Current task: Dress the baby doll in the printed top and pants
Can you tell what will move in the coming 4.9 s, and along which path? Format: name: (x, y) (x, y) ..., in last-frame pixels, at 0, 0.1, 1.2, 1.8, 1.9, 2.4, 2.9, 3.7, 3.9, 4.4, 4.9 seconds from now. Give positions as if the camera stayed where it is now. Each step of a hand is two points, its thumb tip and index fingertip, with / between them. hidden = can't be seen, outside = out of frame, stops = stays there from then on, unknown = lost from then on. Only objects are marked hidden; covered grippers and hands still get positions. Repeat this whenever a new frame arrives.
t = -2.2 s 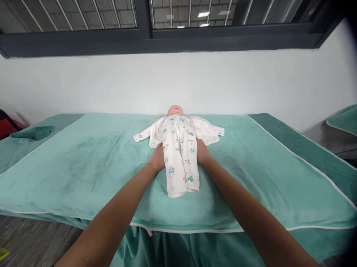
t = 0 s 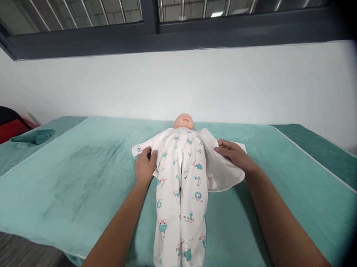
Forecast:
white printed baby top: (188, 142) (187, 142) (180, 141) (184, 152) (184, 151) (184, 152) (186, 153) (185, 155) (186, 153) (182, 154) (182, 153)
left hand: (155, 151)/(152, 147) (157, 153)/(153, 147) (190, 147)/(195, 154) (181, 127)/(184, 128) (182, 127)/(184, 130) (182, 123)/(184, 127) (185, 124)/(184, 126) (184, 127)/(183, 124) (183, 128)/(183, 126) (184, 135)/(183, 141) (184, 140)/(184, 142)
right hand: (213, 148)/(218, 153) (205, 149)/(206, 153) (191, 128)/(191, 131) (187, 132)/(193, 137) (189, 131)/(192, 136) (186, 123)/(186, 126) (186, 126)/(186, 126) (182, 132)/(183, 126) (188, 129)/(187, 125) (187, 144)/(191, 148) (190, 137)/(190, 140)

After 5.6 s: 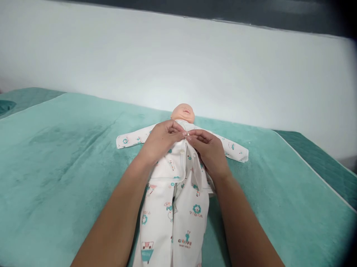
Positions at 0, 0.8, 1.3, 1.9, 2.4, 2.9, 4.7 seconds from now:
left hand: (189, 133)/(184, 135) (185, 141)/(183, 141) (182, 154)/(179, 158) (188, 150)/(184, 150) (188, 151)/(184, 149) (188, 153)/(183, 149) (177, 125)/(175, 129)
right hand: (189, 136)/(187, 135) (184, 153)/(190, 147) (189, 146)/(197, 158) (185, 142)/(190, 156) (187, 143)/(188, 158) (181, 159)/(185, 156) (201, 175)/(191, 175)

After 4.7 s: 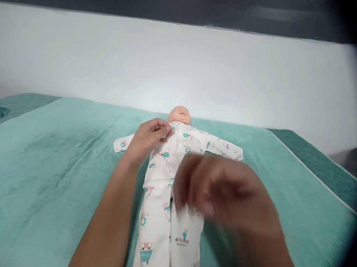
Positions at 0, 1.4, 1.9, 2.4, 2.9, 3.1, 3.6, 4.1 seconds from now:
white printed baby top: (177, 151) (178, 157) (179, 155) (177, 151) (179, 150) (178, 153) (182, 170) (182, 170)
white printed baby pants: (169, 224) (169, 224) (169, 224) (169, 224) (169, 224) (169, 224) (175, 213) (174, 220)
left hand: (172, 128)/(172, 131) (176, 130)/(183, 125) (177, 129)/(182, 125) (128, 152)/(123, 139) (109, 151)/(112, 137) (112, 157)/(114, 144) (143, 216)/(149, 195) outside
right hand: (194, 175)/(185, 175) (181, 133)/(178, 124) (182, 136)/(180, 124) (209, 155)/(212, 141) (241, 159)/(232, 147) (238, 160)/(232, 147) (203, 204)/(203, 199) outside

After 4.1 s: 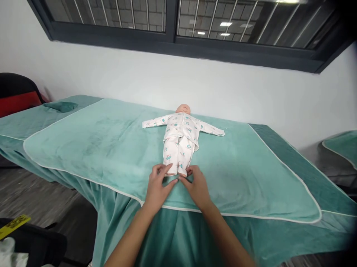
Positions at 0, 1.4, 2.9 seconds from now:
left hand: (174, 178)/(172, 165) (188, 173)/(192, 167) (175, 135)/(179, 134)
right hand: (180, 178)/(186, 173) (198, 174)/(199, 173) (188, 132)/(184, 130)

